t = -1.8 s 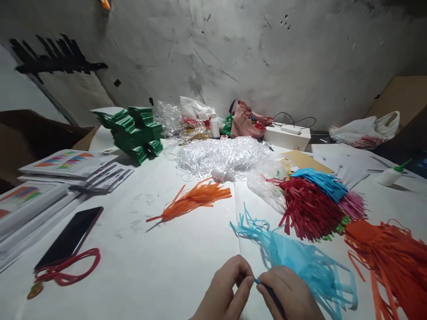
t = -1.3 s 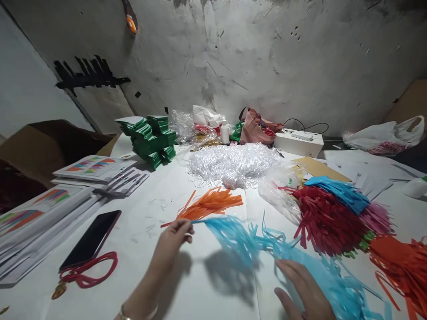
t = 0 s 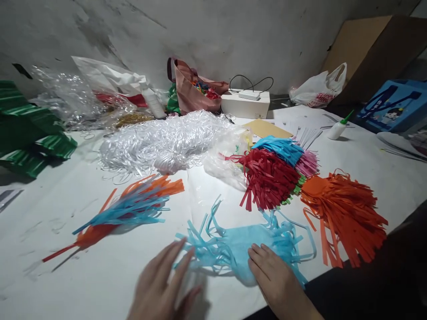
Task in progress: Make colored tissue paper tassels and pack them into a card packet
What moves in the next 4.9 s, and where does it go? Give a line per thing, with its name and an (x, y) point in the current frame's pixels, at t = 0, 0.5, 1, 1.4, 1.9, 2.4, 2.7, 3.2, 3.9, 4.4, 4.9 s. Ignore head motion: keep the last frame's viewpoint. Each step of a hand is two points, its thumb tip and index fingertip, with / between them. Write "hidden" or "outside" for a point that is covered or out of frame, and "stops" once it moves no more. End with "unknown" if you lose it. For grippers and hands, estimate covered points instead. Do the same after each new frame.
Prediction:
light blue tissue tassel: (243, 248) (247, 249) (249, 240) (248, 239) (252, 242) (248, 248) (251, 246) (246, 250) (243, 253) (247, 251) (241, 253)
left hand: (191, 277)/(195, 251) (226, 270)/(236, 276) (228, 235)/(228, 244) (228, 234)/(227, 241) (245, 260)/(253, 254) (225, 250)/(228, 258) (226, 245)/(226, 254) (238, 258)/(245, 257) (232, 258)/(239, 261) (228, 250)/(229, 259) (224, 253)/(235, 255)
right hand: (261, 270)/(246, 263) (271, 267)/(255, 261) (265, 227)/(268, 238) (263, 242)/(256, 238) (258, 260)/(249, 254) (268, 238)/(268, 245) (272, 232)/(270, 234) (248, 255)/(245, 258) (250, 252)/(249, 260) (269, 242)/(267, 249) (247, 252)/(244, 261)

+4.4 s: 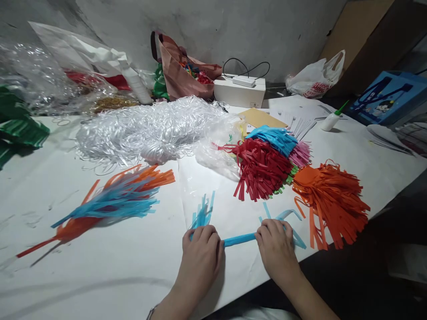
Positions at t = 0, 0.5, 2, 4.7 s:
left hand: (219, 239)/(221, 247) (216, 242)/(227, 243) (218, 233)/(222, 238) (218, 165)/(218, 166)
right hand: (260, 230)/(258, 236) (238, 240)/(236, 248) (257, 229)/(256, 234) unknown

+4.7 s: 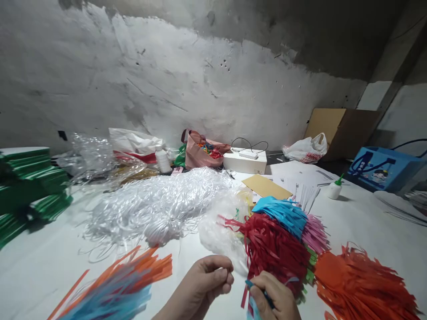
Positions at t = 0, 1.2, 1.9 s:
left hand: (232, 274)/(231, 268) outside outside

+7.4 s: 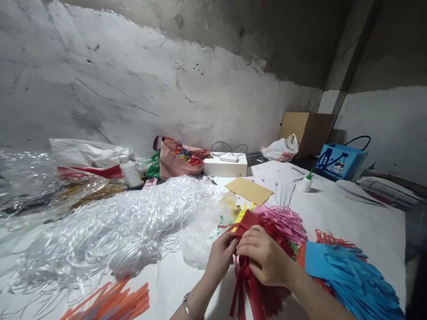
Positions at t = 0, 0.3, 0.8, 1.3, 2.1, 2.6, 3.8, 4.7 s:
stack of red fringed tissue: (257, 265) (260, 264) (259, 265) (259, 266) (260, 265) (259, 266) (264, 270) (265, 271)
left hand: (240, 238)/(242, 239) (241, 238)/(240, 241) (242, 239)/(241, 240) (241, 240)/(242, 239) (239, 241)/(244, 242) (242, 240)/(247, 239) (246, 242)/(250, 242) (243, 244)/(249, 242)
right hand: (248, 256)/(239, 256) (258, 233)/(253, 235) (250, 240)/(249, 245) (253, 234)/(252, 242) (256, 229)/(254, 234) (252, 244)/(244, 236) (248, 228)/(253, 232) (253, 235)/(249, 226)

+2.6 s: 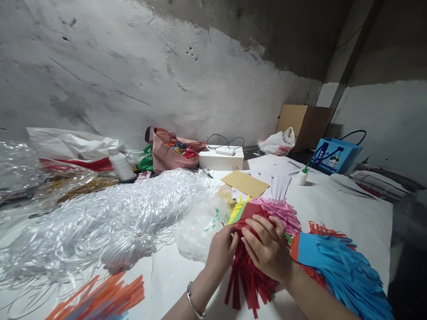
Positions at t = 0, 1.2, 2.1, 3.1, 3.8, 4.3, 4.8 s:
red fringed tissue sheet: hidden hidden hidden (261, 229) (272, 207) (296, 220) outside
stack of red fringed tissue: (254, 258) (258, 261) (259, 262) (259, 259) (247, 245) (254, 244) (254, 244)
left hand: (237, 233)/(243, 231) (241, 235)/(246, 235) (239, 237)/(244, 235) (235, 237)/(239, 238) (220, 221)/(219, 224) (273, 242)/(264, 210) outside
right hand: (248, 238)/(240, 230) (243, 221)/(248, 225) (249, 228)/(244, 220) unknown

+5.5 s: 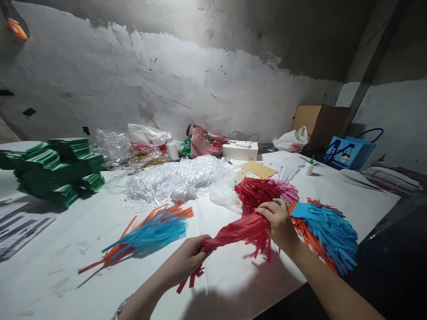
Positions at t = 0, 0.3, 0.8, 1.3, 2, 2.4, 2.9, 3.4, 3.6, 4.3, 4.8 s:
red fringed tissue sheet: (240, 231) (239, 242) (233, 262) (232, 268) (226, 273) (234, 275) (237, 271) (238, 268) (239, 264) (237, 267) (236, 266)
left hand: (213, 248)/(211, 258) (189, 255)/(200, 253) (224, 291)/(238, 275) (216, 291)/(227, 287) (199, 281)/(200, 277) unknown
right hand: (264, 214)/(254, 213) (265, 240)/(250, 231) (261, 270)/(245, 256) (241, 279)/(244, 268) (244, 291)/(238, 271) (253, 288)/(243, 279) (254, 270)/(247, 275) (247, 247)/(250, 260) (252, 245)/(248, 244) (245, 273)/(239, 271) (253, 256)/(251, 266)

